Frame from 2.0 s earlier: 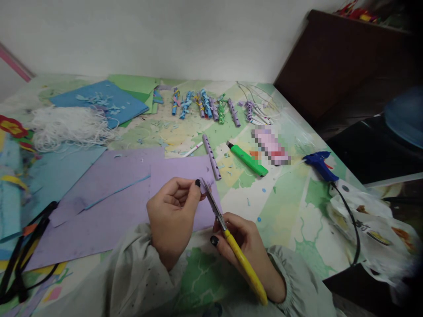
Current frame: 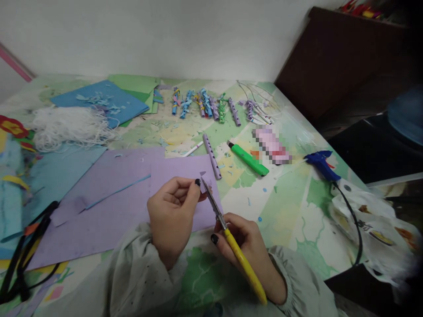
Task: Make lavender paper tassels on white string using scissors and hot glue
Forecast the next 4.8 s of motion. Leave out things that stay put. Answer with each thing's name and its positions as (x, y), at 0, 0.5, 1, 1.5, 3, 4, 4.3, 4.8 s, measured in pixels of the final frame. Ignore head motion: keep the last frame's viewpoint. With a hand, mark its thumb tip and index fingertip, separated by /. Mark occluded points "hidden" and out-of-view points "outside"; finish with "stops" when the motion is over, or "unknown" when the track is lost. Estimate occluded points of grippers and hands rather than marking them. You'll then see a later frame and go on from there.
right hand: (213, 239)/(215, 237) (211, 242)/(215, 236) (211, 250)/(216, 239) (211, 246)/(216, 237) (210, 246)/(216, 238) (211, 241)/(215, 238) (211, 244)/(215, 238) (209, 251)/(214, 237)

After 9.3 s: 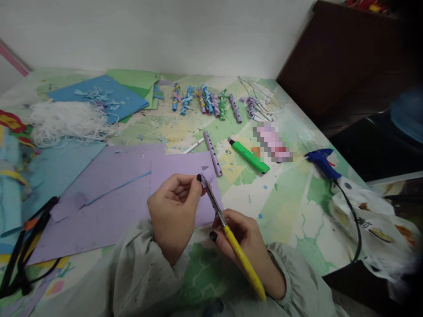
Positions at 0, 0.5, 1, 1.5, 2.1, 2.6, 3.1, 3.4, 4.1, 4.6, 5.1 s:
yellow and red handled scissors: (227, 231) (227, 231) (227, 231) (227, 230) (227, 230) (227, 231) (238, 234) (239, 235) (238, 236) (237, 237) (233, 235)
small lavender paper strip: (204, 182) (203, 182) (203, 182) (203, 181) (203, 182) (203, 182) (198, 172) (199, 181) (195, 187) (190, 187) (179, 186)
left hand: (200, 178)/(200, 183) (200, 178)/(200, 182) (200, 178)/(200, 183) (200, 177)/(200, 182) (200, 178)/(201, 184) (200, 178)/(200, 183) (200, 172)/(206, 167) (200, 176)/(213, 176) (200, 175)/(204, 179) (197, 174)/(201, 176) (188, 173)/(189, 170)
right hand: (210, 237)/(215, 233) (211, 238)/(215, 234) (210, 240)/(216, 234) (210, 239)/(215, 234) (211, 237)/(215, 234) (211, 237)/(216, 235) (225, 245)/(221, 244) (236, 245)/(224, 246) (237, 242)/(224, 242) (241, 250)/(222, 244) (216, 255)/(217, 238)

